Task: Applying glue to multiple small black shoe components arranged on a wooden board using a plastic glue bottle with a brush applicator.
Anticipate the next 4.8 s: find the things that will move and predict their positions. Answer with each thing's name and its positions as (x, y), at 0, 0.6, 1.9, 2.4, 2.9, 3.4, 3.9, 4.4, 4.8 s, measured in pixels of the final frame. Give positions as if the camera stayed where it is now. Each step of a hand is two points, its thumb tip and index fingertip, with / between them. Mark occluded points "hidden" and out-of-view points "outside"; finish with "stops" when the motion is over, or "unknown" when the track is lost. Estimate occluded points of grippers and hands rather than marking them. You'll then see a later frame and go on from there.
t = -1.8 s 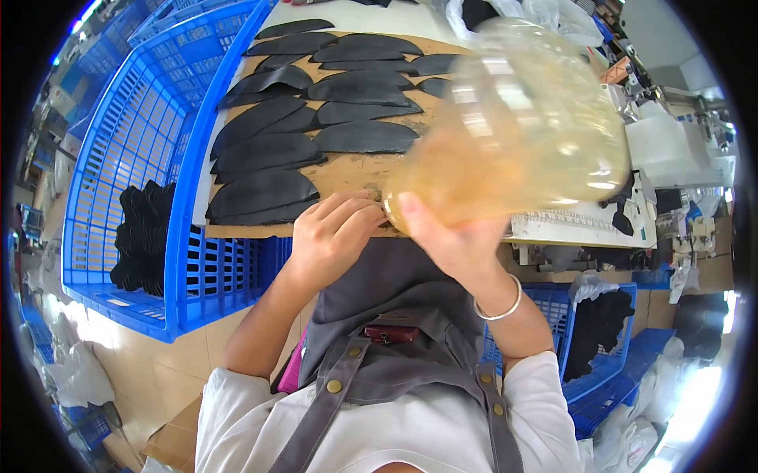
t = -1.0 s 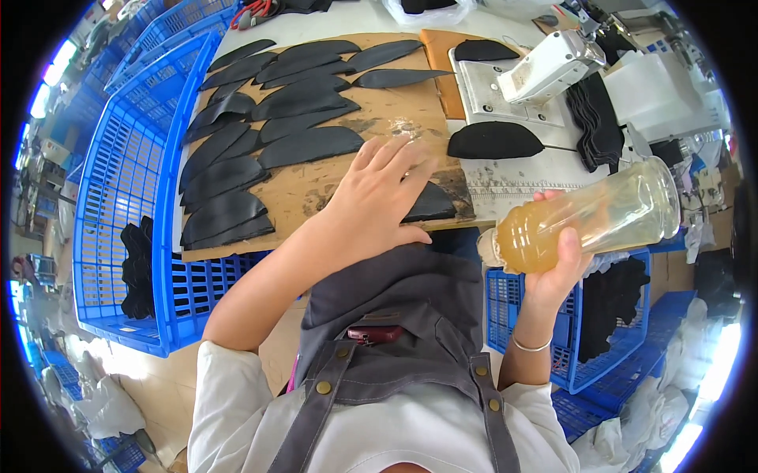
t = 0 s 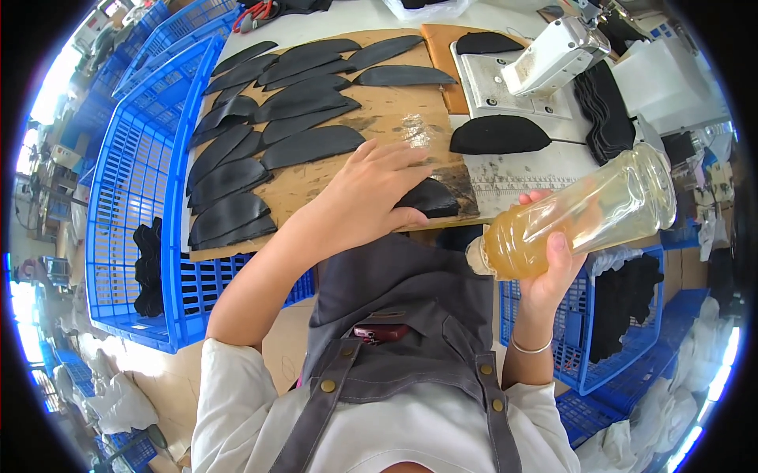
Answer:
clear plastic glue bottle: (573, 216) (570, 220) (512, 202) (530, 212) (445, 109) (426, 101) (408, 107) (608, 190) (572, 209)
black half-moon shoe piece: (426, 199) (423, 200) (300, 109) (317, 129) (311, 132) stops
left hand: (420, 219)/(427, 167) (411, 235)/(417, 185) (306, 106)/(285, 104) (323, 118)/(293, 114) (328, 225)/(324, 217) (333, 225)/(325, 217) (332, 223)/(325, 218) (339, 226)/(322, 215) (425, 226)/(433, 177)
right hand: (551, 235)/(572, 184) (558, 239)/(568, 182) (515, 243)/(500, 154) (536, 252)/(522, 162) (367, 182)/(429, 80) (371, 178)/(405, 95) (341, 187)/(398, 79) (560, 192)/(616, 156) (585, 221)/(570, 175)

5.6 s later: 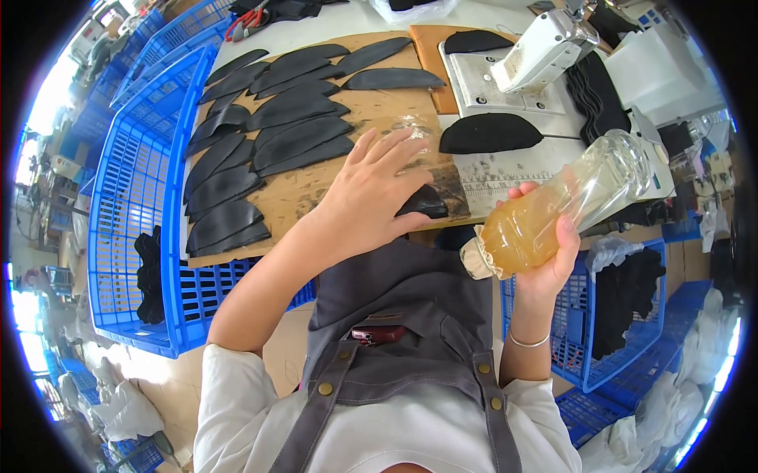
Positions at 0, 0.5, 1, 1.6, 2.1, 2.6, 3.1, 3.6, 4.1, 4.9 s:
clear plastic glue bottle: (557, 208) (534, 209) (529, 210) (527, 211) (507, 201) (503, 197) (505, 198) (502, 154) (327, 118) (364, 116)
black half-moon shoe piece: (420, 202) (420, 202) (420, 202) (393, 201) (388, 201) (265, 147) (311, 153) (297, 163) stops
left hand: (419, 218)/(424, 180) (434, 222)/(441, 182) (427, 231)/(419, 202) (432, 217)/(430, 200) (419, 209)/(409, 201) (241, 141)/(226, 151) (343, 159)/(323, 149) (316, 235)/(315, 224) stops
right hand: (571, 217)/(558, 169) (562, 221)/(526, 160) (553, 225)/(523, 163) (553, 222)/(521, 166) (529, 215)/(499, 158) (529, 209)/(493, 153) (530, 209)/(495, 154) (449, 196)/(492, 117) (291, 207)/(318, 114) (310, 207)/(342, 129)

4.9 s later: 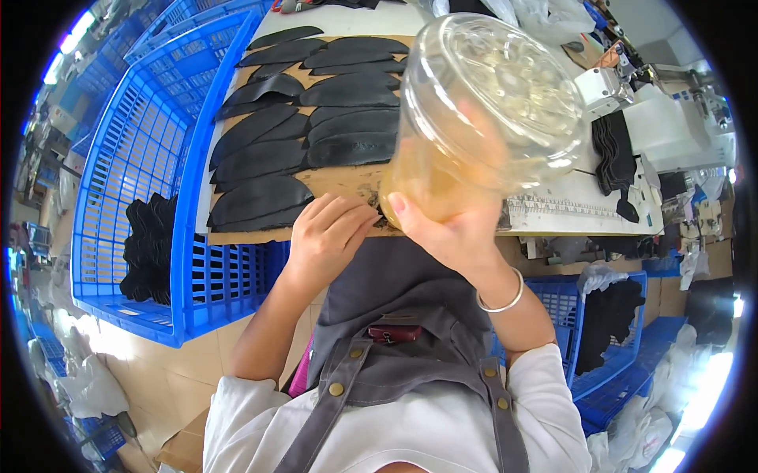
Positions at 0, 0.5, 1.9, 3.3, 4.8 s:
clear plastic glue bottle: (476, 124) (616, 230) (596, 243) (549, 211) (534, 117)
black half-moon shoe piece: (428, 202) (428, 202) (428, 202) (433, 128) (408, 50)
left hand: (365, 221)/(368, 214) (399, 181)/(392, 165) (459, 223)/(475, 179) (414, 125)/(397, 124) (456, 44)/(444, 39)
right hand: (402, 196)/(447, 129) (601, 232)/(630, 205) (594, 256)/(599, 213) (561, 232)/(534, 168) (564, 101)/(524, 85)

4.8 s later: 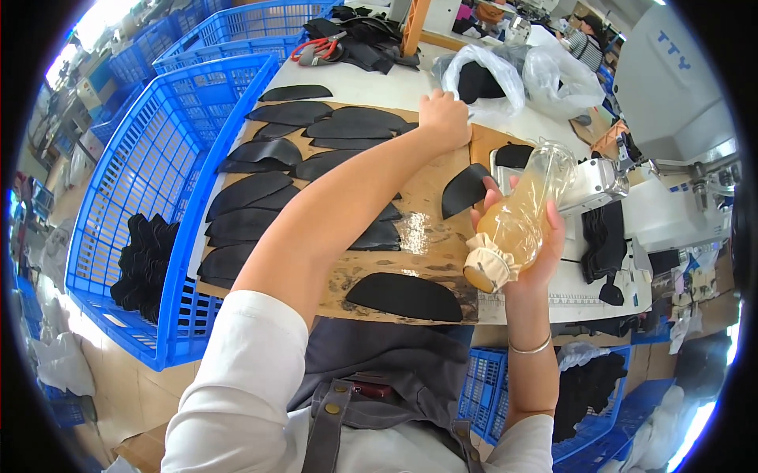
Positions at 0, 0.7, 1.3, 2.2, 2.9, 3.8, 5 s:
clear plastic glue bottle: (521, 216) (530, 225) (536, 251) (528, 291) (527, 297) (455, 232) (468, 243)
black half-moon shoe piece: (412, 128) (453, 135) (453, 135) (453, 135) (450, 135) (436, 129) (436, 129)
curling black shoe piece: (463, 189) (463, 189) (520, 161) (428, 177) (396, 154) stops
left hand: (461, 122)/(451, 115) (468, 163)/(446, 160) (503, 149)/(513, 151) (413, 164)/(398, 159) (441, 144)/(430, 134) (350, 302)/(348, 296) (349, 297)/(347, 292)
right hand: (554, 201)/(517, 182) (563, 212)/(529, 190) (570, 242)/(532, 205) (563, 290)/(525, 246) (562, 297)/(525, 253) (373, 279)/(415, 225) (375, 290)/(436, 225)

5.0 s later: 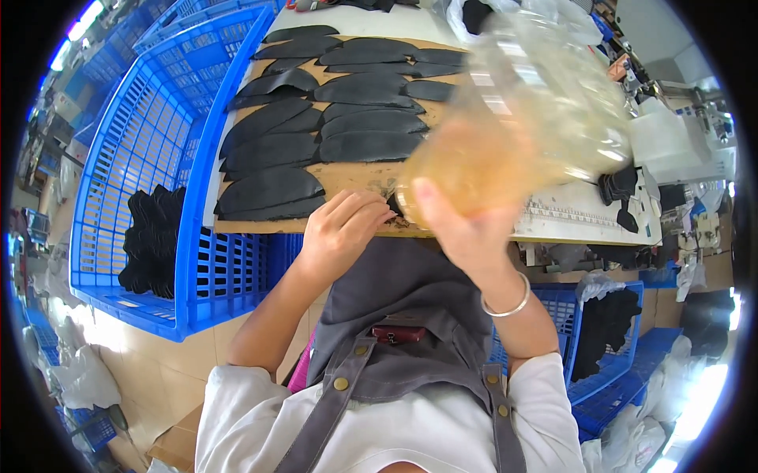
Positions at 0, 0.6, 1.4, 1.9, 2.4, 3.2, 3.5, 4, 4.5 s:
clear plastic glue bottle: (515, 130) (622, 237) (589, 226) (623, 251) (611, 266) (515, 82) (425, 54) (403, 59) (412, 62)
black half-moon shoe piece: (397, 206) (397, 206) (397, 206) (397, 206) (451, 214) (326, 96) (304, 99) (297, 114) (337, 11)
left hand: (382, 218)/(382, 210) (430, 234)/(438, 206) (379, 215)/(378, 205) (425, 233)/(428, 209) (459, 238)/(470, 215) (330, 99)/(332, 102) (286, 122)/(281, 129) (269, 142)/(261, 149) outside
right hand: (424, 190)/(481, 116) (597, 240)/(633, 216) (491, 234)/(532, 183) (625, 257)/(631, 223) (632, 268)/(614, 233) (532, 66)/(476, 64) (427, 29)/(398, 45) (410, 30)/(389, 45) (422, 40)/(402, 53)

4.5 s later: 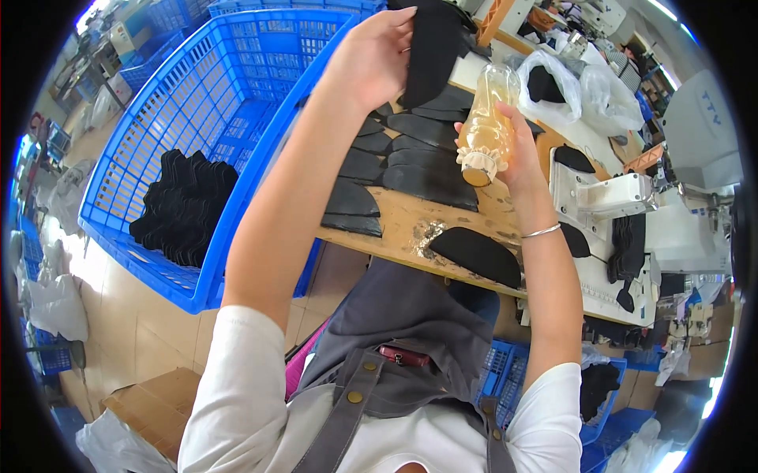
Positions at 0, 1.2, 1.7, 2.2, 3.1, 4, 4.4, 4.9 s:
clear plastic glue bottle: (488, 123) (533, 155) (566, 181) (645, 280) (639, 277) stops
black half-moon shoe piece: (431, 50) (453, 74) (474, 84) (449, 88) (443, 83) (438, 81) (483, 98) (470, 109)
curling black shoe piece: (489, 138) (489, 138) (489, 138) (489, 138) (466, 129) (490, 153) stops
left hand: (404, 13)/(425, 21) (454, 57)/(446, 59) (476, 71)/(471, 74) (447, 70)/(448, 77) (441, 62)/(442, 71) (438, 62)/(440, 70) (481, 92)/(475, 94) (469, 107)/(462, 106)
right hand: (499, 103)/(477, 108) (554, 139)/(524, 129) (581, 164)/(560, 160) (633, 278)/(632, 269) (473, 138)/(477, 122) (528, 156)/(538, 152) (489, 73)/(502, 95) (479, 85)/(492, 95)

